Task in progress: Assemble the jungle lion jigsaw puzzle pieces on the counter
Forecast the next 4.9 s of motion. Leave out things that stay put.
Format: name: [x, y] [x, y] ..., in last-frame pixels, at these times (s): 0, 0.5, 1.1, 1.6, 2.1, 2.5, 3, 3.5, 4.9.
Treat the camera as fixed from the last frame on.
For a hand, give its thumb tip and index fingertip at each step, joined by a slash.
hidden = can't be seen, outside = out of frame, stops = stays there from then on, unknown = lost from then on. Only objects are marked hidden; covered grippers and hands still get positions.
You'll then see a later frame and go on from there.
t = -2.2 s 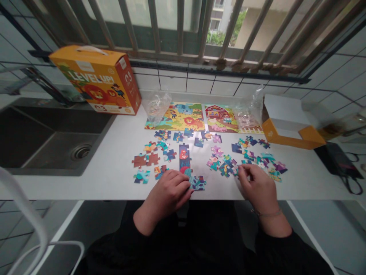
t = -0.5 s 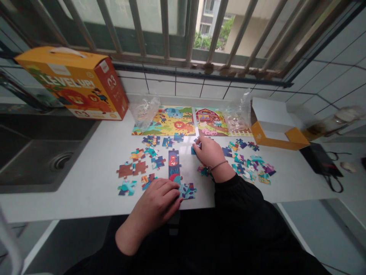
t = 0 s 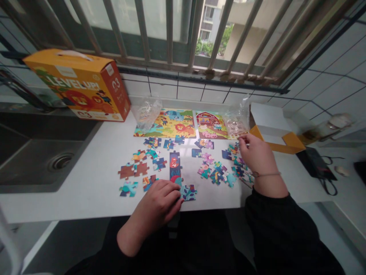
dark blue corner puzzle piece: [180, 140] [180, 140] [180, 140] [181, 143] [185, 139] [171, 145] [175, 148] stops
left hand: [180, 199]/[181, 199] [180, 200]/[181, 200] [183, 205]/[186, 193] stops
right hand: [240, 141]/[238, 142] [228, 159]/[222, 152] [225, 155]/[226, 154] [180, 142]/[173, 135] [188, 140]/[180, 141] [169, 142]/[165, 141] [173, 144]/[171, 143] [173, 145]/[172, 143] [227, 139]/[227, 140]

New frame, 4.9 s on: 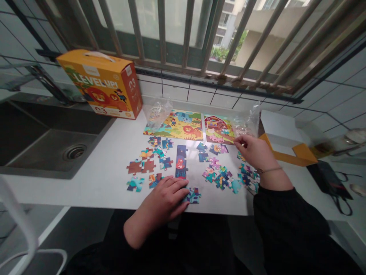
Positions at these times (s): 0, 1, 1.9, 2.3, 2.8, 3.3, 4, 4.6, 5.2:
blue and teal edge puzzle piece: [202, 147] [204, 141] [211, 143] [207, 145] stops
dark blue edge puzzle piece: [248, 152] [248, 152] [248, 152] [248, 152] [247, 150] [225, 149] [190, 149] stops
right hand: [235, 144]/[234, 145] [203, 143]/[204, 142] [206, 148]/[208, 142] [208, 144]/[207, 143] [243, 152]/[247, 154] unknown

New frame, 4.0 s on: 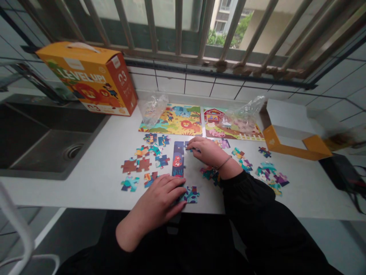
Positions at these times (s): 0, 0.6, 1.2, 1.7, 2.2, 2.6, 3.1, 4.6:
blue puzzle piece: [202, 154] [202, 154] [202, 154] [205, 154] [216, 149] stops
left hand: [183, 201]/[188, 193] [183, 201]/[188, 193] [184, 202]/[188, 193] [183, 201]/[188, 193] [183, 201]/[187, 193] [182, 200]/[185, 194] [183, 199]/[186, 193] [151, 163]/[153, 152]
right hand: [195, 150]/[186, 151] [192, 150]/[184, 152] [212, 144]/[206, 144] [206, 159]/[205, 151] [216, 154]/[217, 148] [261, 168]/[261, 168] [284, 195]/[283, 194] [248, 175]/[250, 170]

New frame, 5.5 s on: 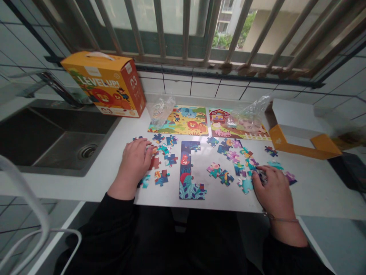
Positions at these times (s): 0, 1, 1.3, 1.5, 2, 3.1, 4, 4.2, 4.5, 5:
dark multicolored puzzle piece: [271, 151] [271, 151] [271, 150] [271, 150] [200, 156] [197, 153] stops
navy puzzle piece with orange patch: hidden [159, 137] [159, 137] [159, 137] [159, 137] [159, 137] [159, 137] [157, 137] [156, 135] [196, 148]
left hand: [152, 149]/[153, 145] [164, 160]/[168, 158] [163, 159]/[167, 158] [163, 160]/[168, 158] [163, 159]/[167, 159] [163, 159]/[167, 159] [158, 141]/[151, 140] [162, 140]/[152, 139] [159, 139]/[151, 139] [195, 151]/[189, 145]
right hand: [254, 174]/[256, 168] [273, 158]/[271, 154] [268, 153]/[270, 147] [268, 153]/[270, 150] [203, 157]/[201, 150] [200, 152]/[200, 151] [208, 145]/[206, 147] [209, 144]/[207, 146] [209, 144]/[207, 146] [199, 152]/[199, 147]

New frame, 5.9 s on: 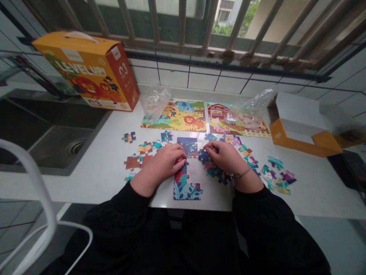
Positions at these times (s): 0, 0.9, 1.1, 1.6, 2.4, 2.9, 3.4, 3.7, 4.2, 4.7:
navy puzzle piece with orange patch: [204, 156] [197, 159] [194, 158] [194, 156] [194, 163] [192, 152] [201, 148] [204, 151] [201, 155] [200, 158]
left hand: [185, 161]/[186, 162] [185, 162]/[186, 161] [185, 161]/[186, 161] [185, 162]/[186, 160] [188, 164]/[190, 158] [189, 157]/[184, 154] [193, 164]/[190, 159] [191, 177]/[189, 170] [184, 175]/[182, 169] [184, 175]/[182, 168]
right hand: [207, 150]/[204, 152] [197, 154]/[197, 151] [195, 155]/[192, 151] [198, 155]/[200, 153] [196, 161]/[192, 157] [191, 161]/[194, 153] [203, 154]/[203, 149] [205, 156]/[205, 153] [203, 160]/[203, 158] [201, 163]/[201, 161]

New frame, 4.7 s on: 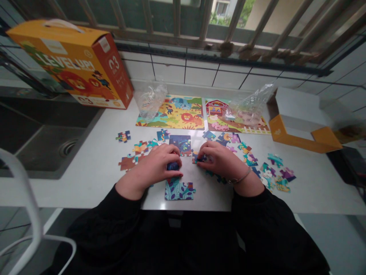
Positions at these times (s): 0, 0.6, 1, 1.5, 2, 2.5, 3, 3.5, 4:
purple puzzle piece with yellow patch: [227, 136] [227, 136] [227, 136] [227, 136] [227, 136] [227, 137] [227, 138] [210, 136] [198, 147]
right hand: [200, 163]/[199, 161] [199, 167]/[199, 164] [198, 162]/[207, 160] [199, 169]/[197, 158] [196, 170]/[195, 158] [217, 140]/[217, 140] [222, 141]/[224, 132] [214, 137]/[215, 132] [200, 148]/[201, 143]

